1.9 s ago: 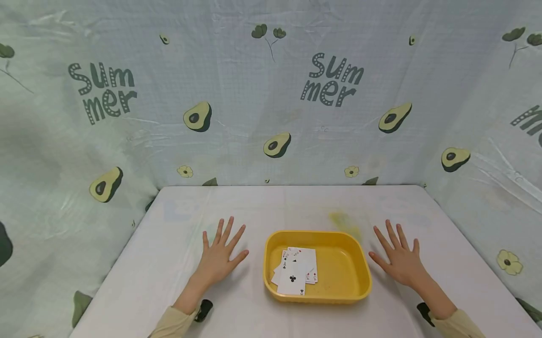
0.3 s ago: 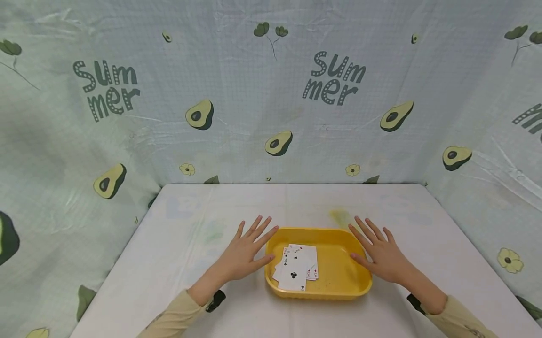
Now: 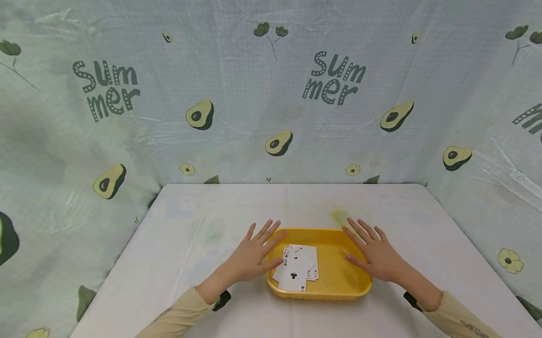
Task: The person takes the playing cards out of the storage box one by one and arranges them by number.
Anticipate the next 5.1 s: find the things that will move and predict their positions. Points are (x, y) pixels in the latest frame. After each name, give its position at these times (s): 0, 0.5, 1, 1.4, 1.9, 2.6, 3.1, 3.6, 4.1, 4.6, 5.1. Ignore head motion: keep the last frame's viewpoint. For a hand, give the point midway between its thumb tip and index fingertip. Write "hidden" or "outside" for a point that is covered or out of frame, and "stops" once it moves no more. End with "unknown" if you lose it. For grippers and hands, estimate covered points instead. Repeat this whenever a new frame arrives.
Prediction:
ace of clubs playing card: (293, 275) (293, 275) (293, 275) (293, 275) (293, 275) (294, 274) (300, 271) (303, 271) (309, 271) (317, 266) (318, 259)
left hand: (281, 245) (290, 257) (286, 259) stops
right hand: (340, 242) (327, 248) (314, 258) (305, 264) (300, 269) (294, 274) (298, 275) (303, 275) (309, 278) (315, 266) (316, 259)

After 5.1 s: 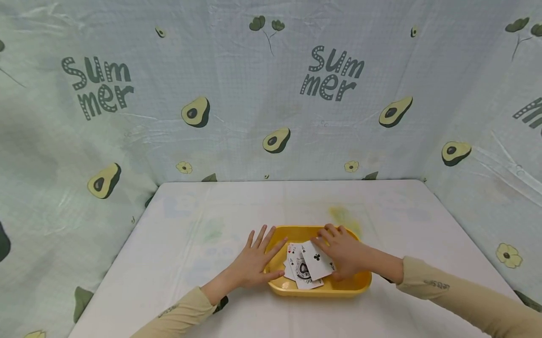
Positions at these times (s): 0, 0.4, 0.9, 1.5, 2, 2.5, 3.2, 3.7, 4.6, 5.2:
ace of clubs playing card: (318, 257) (320, 249) (332, 236) (344, 219) (355, 209) (358, 201) stops
right hand: (315, 257) (320, 250) (333, 236) (347, 220) (357, 209) (360, 201) stops

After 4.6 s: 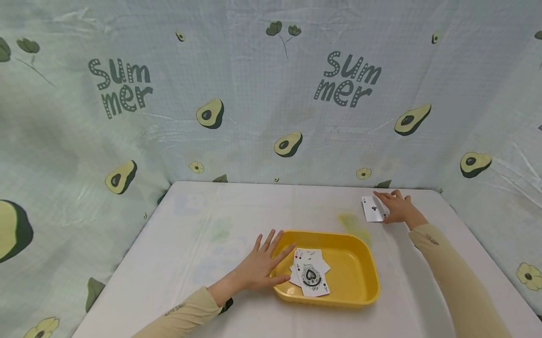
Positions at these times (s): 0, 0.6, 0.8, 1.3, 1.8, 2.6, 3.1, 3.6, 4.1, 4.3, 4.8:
right hand: (375, 207) (372, 208) (374, 208) (375, 207) (368, 209) (347, 221) (331, 236) (314, 251) (310, 274) (309, 279) (308, 282)

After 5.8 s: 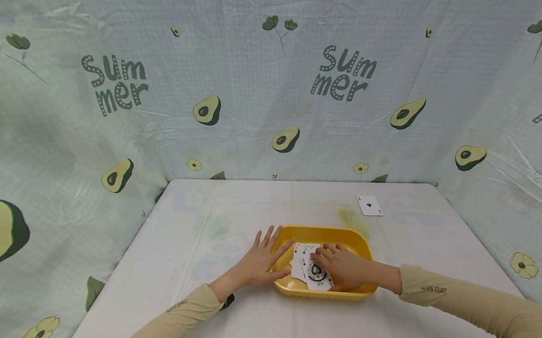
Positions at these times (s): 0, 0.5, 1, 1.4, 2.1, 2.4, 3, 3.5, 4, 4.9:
ace of spades playing card: (317, 270) (318, 270) (319, 266) (321, 261) (326, 248) (332, 241) (349, 224) (363, 216) (378, 209) (397, 202)
right hand: (314, 275) (315, 274) (317, 268) (322, 261) (328, 249) (334, 241) (352, 226) (366, 218) (381, 211) (397, 203)

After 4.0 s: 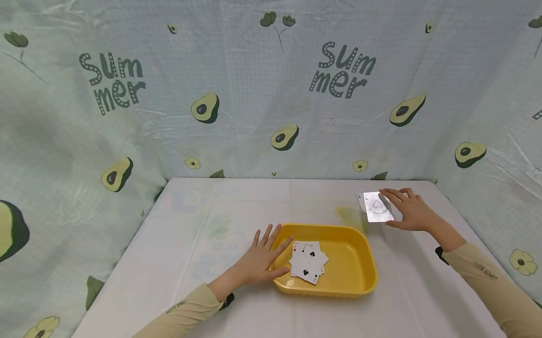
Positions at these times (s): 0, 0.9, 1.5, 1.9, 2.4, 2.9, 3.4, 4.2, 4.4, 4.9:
ace of spades playing card: (377, 206) (396, 199) stops
right hand: (380, 208) (396, 200) (400, 201) (398, 200) (397, 199) (398, 199) (400, 198) (380, 203) (375, 208) (363, 221)

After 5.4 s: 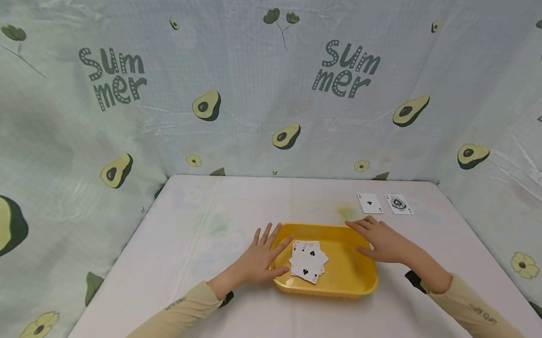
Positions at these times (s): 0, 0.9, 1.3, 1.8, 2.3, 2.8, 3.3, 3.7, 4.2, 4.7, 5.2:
two of spades playing card: (309, 262) (309, 262) (309, 262) (310, 262) (314, 263) (317, 262) (319, 259) (320, 260) (322, 258) (324, 245) (334, 231)
right hand: (347, 237) (315, 257) (308, 265) (305, 272) (311, 276) (313, 276) (316, 272) (320, 261) (323, 260) (327, 245) (338, 232)

